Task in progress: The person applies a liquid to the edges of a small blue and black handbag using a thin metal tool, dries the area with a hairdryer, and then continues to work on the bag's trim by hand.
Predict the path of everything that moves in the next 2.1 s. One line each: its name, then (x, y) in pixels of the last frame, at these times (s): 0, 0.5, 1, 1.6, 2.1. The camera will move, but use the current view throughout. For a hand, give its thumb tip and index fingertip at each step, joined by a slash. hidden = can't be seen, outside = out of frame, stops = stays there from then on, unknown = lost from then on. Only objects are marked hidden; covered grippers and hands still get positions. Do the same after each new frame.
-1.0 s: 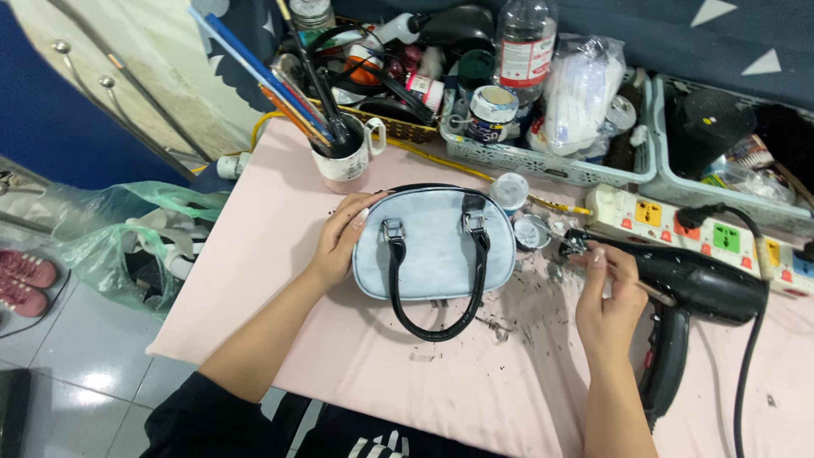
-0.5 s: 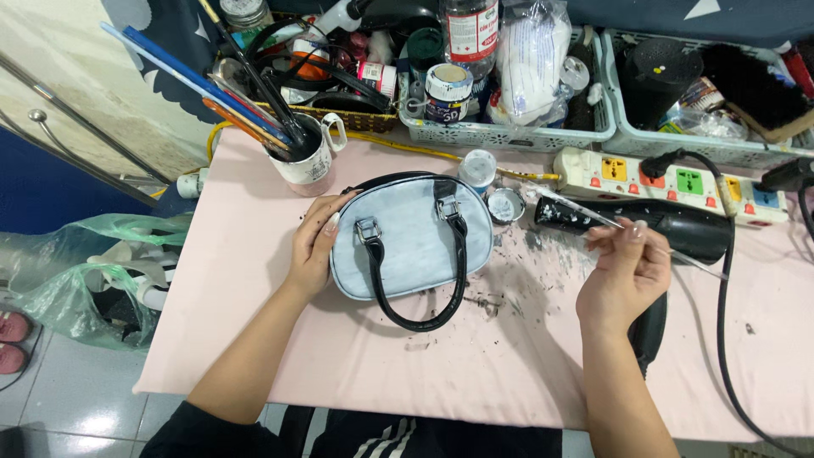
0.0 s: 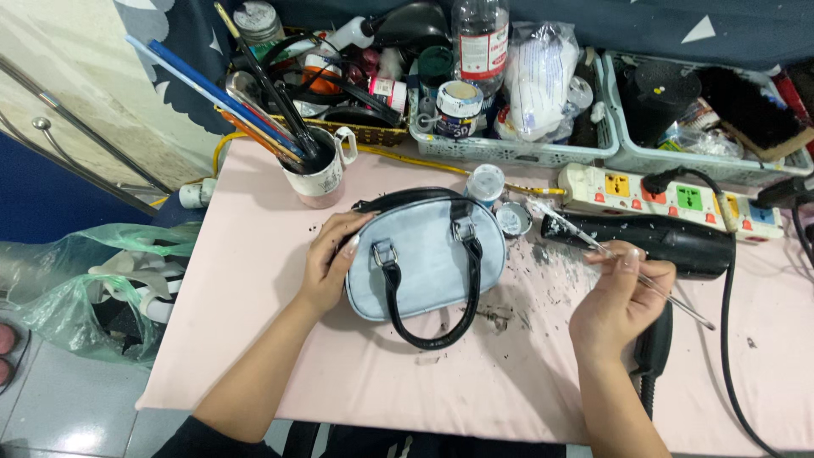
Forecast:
thin metal applicator brush: (621, 263) (587, 269) (569, 275) (563, 284) (558, 279)
right hand: (631, 255)/(634, 267) (576, 254)/(595, 259) (558, 258)/(571, 271) (554, 265)/(563, 273) (546, 262)/(554, 271)

